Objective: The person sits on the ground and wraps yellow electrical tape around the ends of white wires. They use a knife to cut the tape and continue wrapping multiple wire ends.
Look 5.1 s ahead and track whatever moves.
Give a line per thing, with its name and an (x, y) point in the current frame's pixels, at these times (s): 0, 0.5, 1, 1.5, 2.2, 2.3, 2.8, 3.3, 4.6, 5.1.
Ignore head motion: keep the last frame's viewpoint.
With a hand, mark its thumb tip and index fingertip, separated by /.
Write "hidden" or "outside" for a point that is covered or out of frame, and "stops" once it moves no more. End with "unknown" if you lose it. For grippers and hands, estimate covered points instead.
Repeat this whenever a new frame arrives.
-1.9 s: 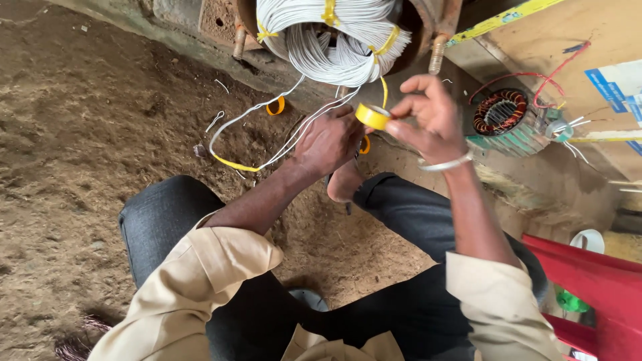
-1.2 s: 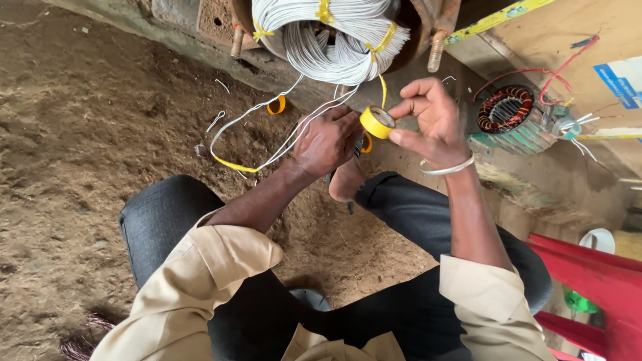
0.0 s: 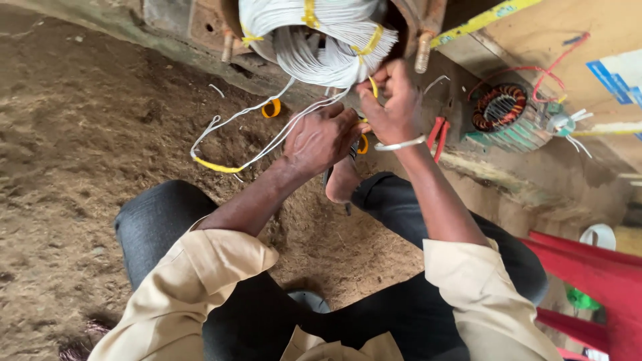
yellow electrical tape roll: (368, 106) (357, 100) (366, 100) (389, 117) (353, 99) (351, 101) (378, 122) (358, 103) (557, 144) (423, 101)
short white wire loop with yellow-taped joint: (375, 93) (374, 109) (371, 117) (379, 111) (370, 116) (368, 117) (376, 100) (371, 91) (368, 114) (378, 131)
left hand: (368, 129)/(352, 120) (366, 133)/(357, 118) (365, 135)/(357, 120) (363, 130)/(352, 123) (358, 137)/(362, 114) (357, 141)/(363, 113) (360, 132)/(353, 123) (357, 143)/(348, 116) (357, 133)/(361, 97) (334, 166)/(326, 138)
right hand: (363, 87)/(378, 75) (371, 97)/(386, 81) (364, 94)/(371, 87) (386, 124)/(388, 122) (367, 97)/(374, 98) (359, 104)/(373, 97) (375, 125)/(394, 88) (352, 113)/(370, 87) (538, 153)/(551, 134) (413, 103)/(426, 86)

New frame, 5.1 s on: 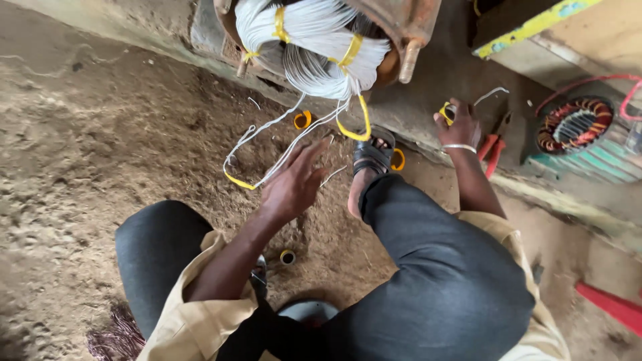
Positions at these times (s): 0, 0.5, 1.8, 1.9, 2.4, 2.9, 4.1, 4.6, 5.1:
short white wire loop with yellow-taped joint: (363, 135) (363, 135) (363, 135) (372, 133) (376, 99) (377, 105) (364, 94) (355, 93) (350, 68)
left hand: (320, 171)/(318, 143) (310, 187)/(318, 191) (346, 117)/(349, 120) (346, 115)/(350, 119) (356, 110)/(364, 102) (362, 114)/(370, 98) (344, 80)/(332, 84) (340, 83)/(334, 83) (353, 81)/(343, 77)
right hand: (437, 116)/(453, 98) (423, 153)/(423, 131) (356, 111)/(353, 110) (360, 116)/(356, 109) (358, 119)/(357, 105) (361, 118)/(368, 110) (352, 109)/(360, 103) (348, 105)/(356, 102) (359, 108)/(362, 104)

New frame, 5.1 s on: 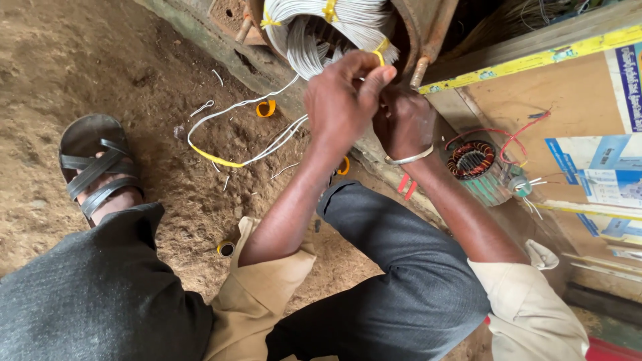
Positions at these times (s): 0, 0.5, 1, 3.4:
short white wire loop with yellow-taped joint: (380, 60) (367, 61) (366, 70) (389, 91)
left hand: (388, 72)/(374, 66) (373, 58)/(365, 60) (364, 59)/(356, 51) (381, 65)/(382, 62)
right hand: (375, 100)/(378, 97) (367, 93)/(392, 80) (375, 88)/(404, 75) (383, 103)/(396, 99)

